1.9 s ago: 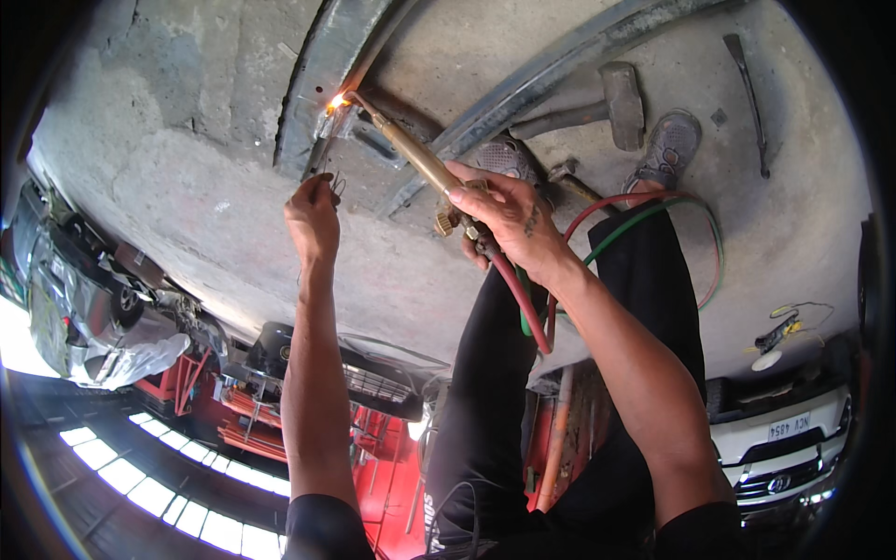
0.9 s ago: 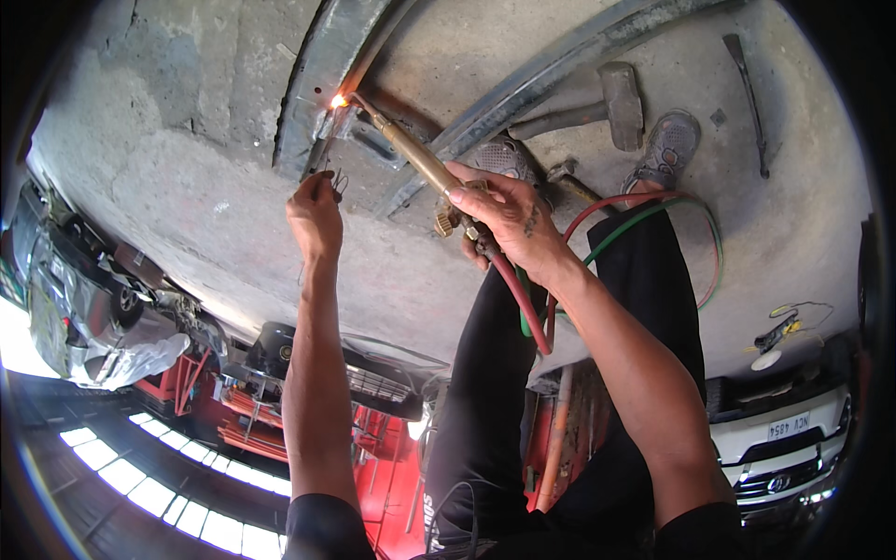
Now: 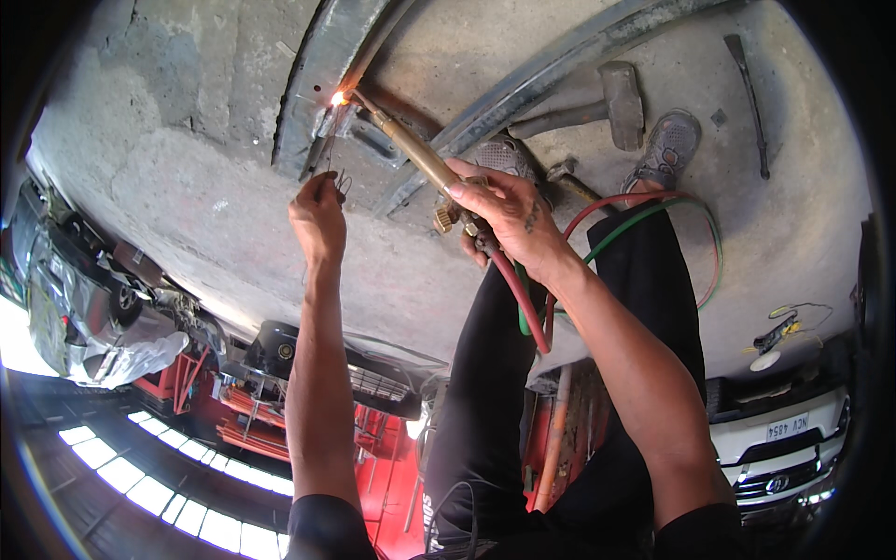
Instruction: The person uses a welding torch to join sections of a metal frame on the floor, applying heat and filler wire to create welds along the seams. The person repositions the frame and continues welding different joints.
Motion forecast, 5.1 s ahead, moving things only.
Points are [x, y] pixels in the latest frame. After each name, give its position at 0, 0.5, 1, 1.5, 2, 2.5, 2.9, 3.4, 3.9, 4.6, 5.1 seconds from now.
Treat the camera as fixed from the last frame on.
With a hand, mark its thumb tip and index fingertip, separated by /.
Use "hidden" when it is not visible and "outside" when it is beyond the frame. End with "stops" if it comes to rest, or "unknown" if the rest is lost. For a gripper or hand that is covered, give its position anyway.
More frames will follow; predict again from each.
thin filler wire: [330, 167] [329, 165] [328, 161] [328, 162] [330, 170] [365, 210] [374, 217] [384, 222] [392, 228] [405, 242] [405, 244]
left hand: [327, 181]/[334, 174] [326, 177]/[332, 172] [324, 175]/[329, 170] [323, 176]/[329, 172] [326, 185]/[332, 181] [364, 226]/[372, 222] [374, 233]/[386, 231] [384, 230]/[400, 239] [391, 238]/[409, 247] [411, 252]/[423, 259] [408, 253]/[424, 260]

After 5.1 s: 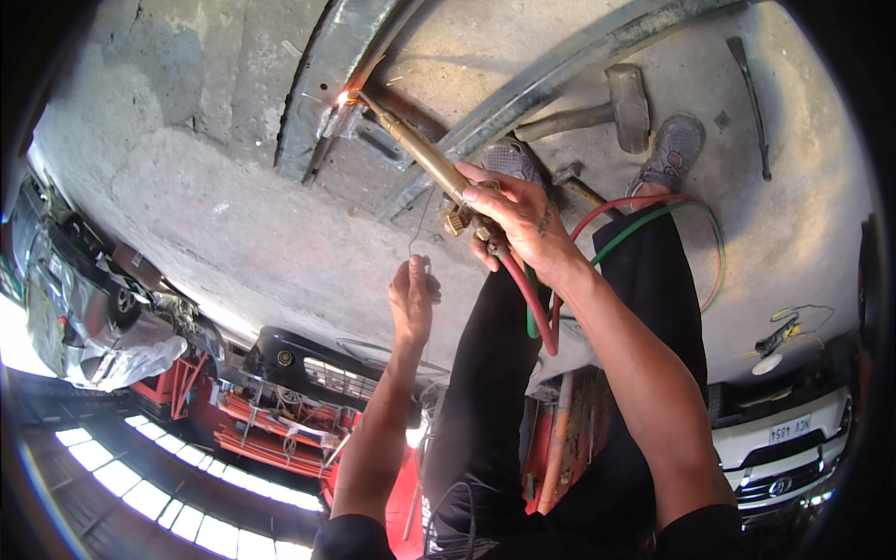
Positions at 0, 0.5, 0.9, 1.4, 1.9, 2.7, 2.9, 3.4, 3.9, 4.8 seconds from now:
brass welding torch with hoses: [445, 170] [445, 170] [445, 169] [445, 169] [445, 169] [445, 169] [444, 168] [474, 196] [699, 385] hidden
thin filler wire: [410, 246] [413, 246] [412, 245] [411, 246] [409, 247] [409, 247] [408, 248] [416, 289] [403, 333] [462, 456]
left hand: [414, 256]/[429, 263] [416, 255]/[433, 264] [417, 254]/[434, 266] [418, 253]/[434, 269] [428, 257]/[430, 264] [429, 260]/[430, 266] [427, 260]/[429, 265] [443, 309]/[433, 302] [427, 357]/[427, 348] [481, 462]/[487, 457]

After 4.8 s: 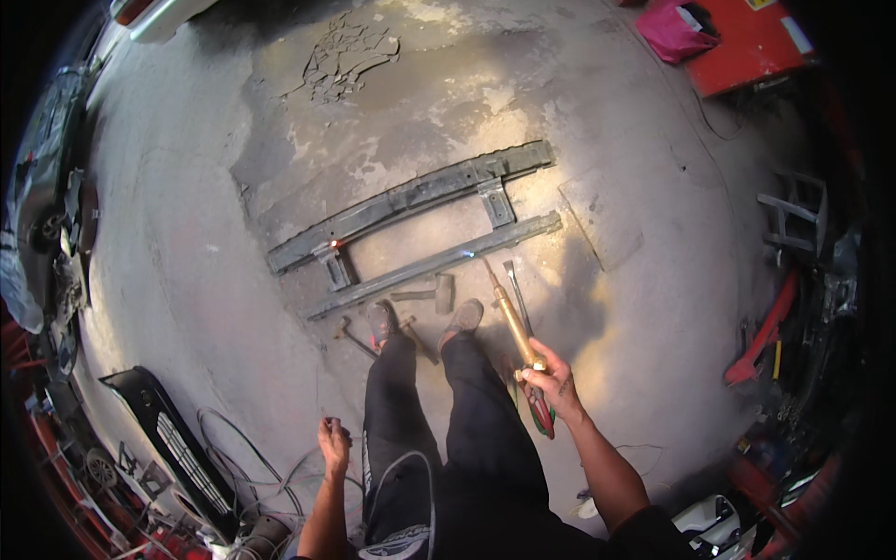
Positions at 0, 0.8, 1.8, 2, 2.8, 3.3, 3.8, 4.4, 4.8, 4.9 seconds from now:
brass welding torch with hoses: [515, 330] [513, 415] [445, 483] [393, 467] [266, 369] [284, 382] [309, 345] [276, 311] [276, 328] [276, 328]
thin filler wire: [325, 412] [311, 433] [309, 448] [319, 456] [248, 368] [275, 352] [299, 338] [267, 308] [264, 324] [263, 324]
small yellow-handled hammer: [419, 342] [419, 342] [419, 342] [419, 342] [419, 342] [419, 342] [419, 342] [413, 325] [367, 331] [368, 330]
left hand: [336, 416]/[338, 420] [317, 437]/[322, 439] [320, 461]/[317, 461] [328, 444]/[330, 444] [261, 364]/[264, 363] [288, 381]/[288, 381] [310, 346]/[309, 347] [275, 307]/[284, 297] [274, 325]/[281, 315] [274, 325]/[281, 316]
right hand: [528, 371]/[534, 341] [508, 448]/[524, 422] [427, 512]/[449, 491] [372, 500]/[396, 480] [229, 467]/[231, 445] [268, 497]/[269, 491] [366, 402]/[368, 396] [413, 338]/[417, 333] [372, 346]/[370, 328] [372, 346]/[370, 328]

